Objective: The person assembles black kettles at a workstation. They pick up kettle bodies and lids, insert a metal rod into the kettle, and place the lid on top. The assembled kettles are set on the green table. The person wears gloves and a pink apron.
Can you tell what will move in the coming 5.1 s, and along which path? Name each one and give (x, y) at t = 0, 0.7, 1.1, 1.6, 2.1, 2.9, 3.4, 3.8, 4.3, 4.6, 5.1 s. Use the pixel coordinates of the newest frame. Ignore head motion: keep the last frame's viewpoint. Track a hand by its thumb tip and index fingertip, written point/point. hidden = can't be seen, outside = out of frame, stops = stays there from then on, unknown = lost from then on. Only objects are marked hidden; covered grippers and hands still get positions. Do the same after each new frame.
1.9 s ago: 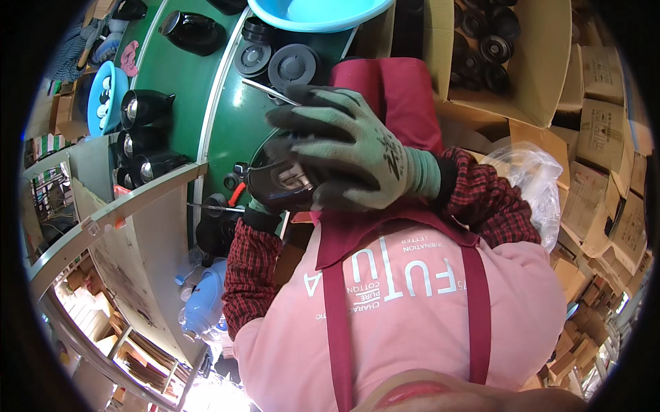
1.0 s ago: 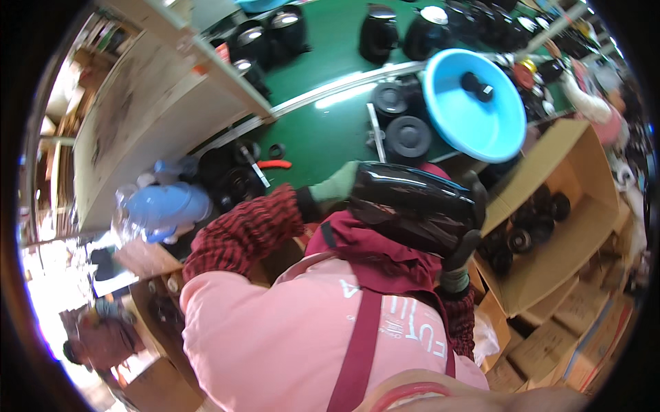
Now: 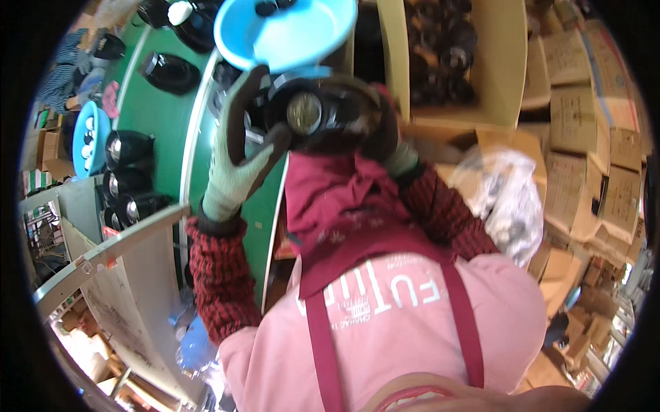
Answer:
black kettle with handle: (315, 113) (331, 146) (322, 146) (342, 152) (349, 161) stops
metal T-handle wrench: (227, 139) (227, 139) (227, 139) (250, 140) (338, 116) (343, 117) (326, 146) (329, 133) (300, 156) (309, 155) (309, 137)
left hand: (277, 142)/(251, 83) (344, 179)/(317, 147) (289, 168)/(258, 139) (244, 148)/(237, 130) (305, 140)/(308, 117) (339, 127)/(343, 105) (319, 83)/(330, 87) (292, 85)/(276, 77) (332, 145)/(325, 145) (327, 145)/(316, 143) (299, 151)/(307, 128)
right hand: (381, 96)/(336, 90) (338, 146)/(345, 107) (362, 129)/(369, 94) (332, 135)/(325, 112) (385, 71)/(356, 68) (375, 95)/(369, 89) (327, 209)/(322, 205) (311, 104)/(302, 85) (272, 131)/(277, 124) (272, 121)/(276, 121) (308, 123)/(325, 118)

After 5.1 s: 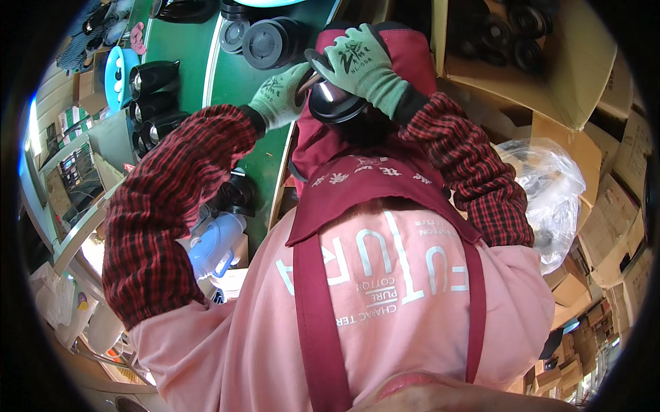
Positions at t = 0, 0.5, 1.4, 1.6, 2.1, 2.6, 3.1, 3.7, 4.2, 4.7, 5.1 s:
black kettle with handle: (349, 111) (355, 104) (226, 138) (234, 115) (219, 124) (218, 124) (177, 60) (175, 43) stops
metal T-handle wrench: (313, 79) (340, 54) (255, 73) (248, 80) (237, 79) stops
left hand: (302, 93)/(314, 68) (318, 78)/(293, 34) (255, 150)/(244, 138) (238, 134)/(243, 120) (207, 140)/(214, 128) (217, 131)/(212, 128) (163, 66)/(161, 65) (164, 44)/(160, 31) (166, 44)/(164, 29) (172, 43)/(165, 24) (152, 51)/(137, 50)
right hand: (311, 65)/(337, 58) (364, 48)/(374, 40) (276, 93)/(272, 70) (262, 106)/(250, 73) (246, 120)/(224, 103) (240, 125)/(221, 108) outside outside outside outside outside

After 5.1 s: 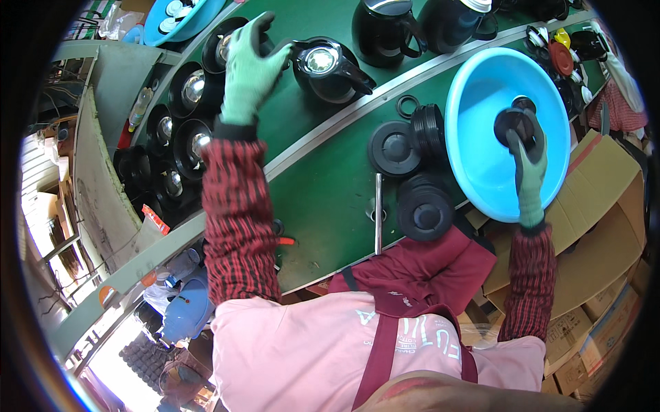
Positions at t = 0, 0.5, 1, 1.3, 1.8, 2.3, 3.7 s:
black and white kettle lid: (513, 127) (380, 186) (308, 52) (316, 53) stops
black kettle body: (196, 149) (196, 149) (196, 149) (196, 149) (197, 157) (326, 294) (394, 367)
left hand: (297, 52)/(276, 19) (387, 211)/(371, 144) (274, 57)/(276, 49) (283, 49)/(279, 45) (240, 150)/(211, 140) (299, 268)/(309, 265) (355, 337)/(369, 299)
right hand: (508, 133)/(522, 112) (381, 192)/(390, 149) (344, 103)/(365, 61) (347, 86)/(362, 66) (339, 98)/(366, 69) (368, 262)/(343, 255) (426, 331)/(426, 313)

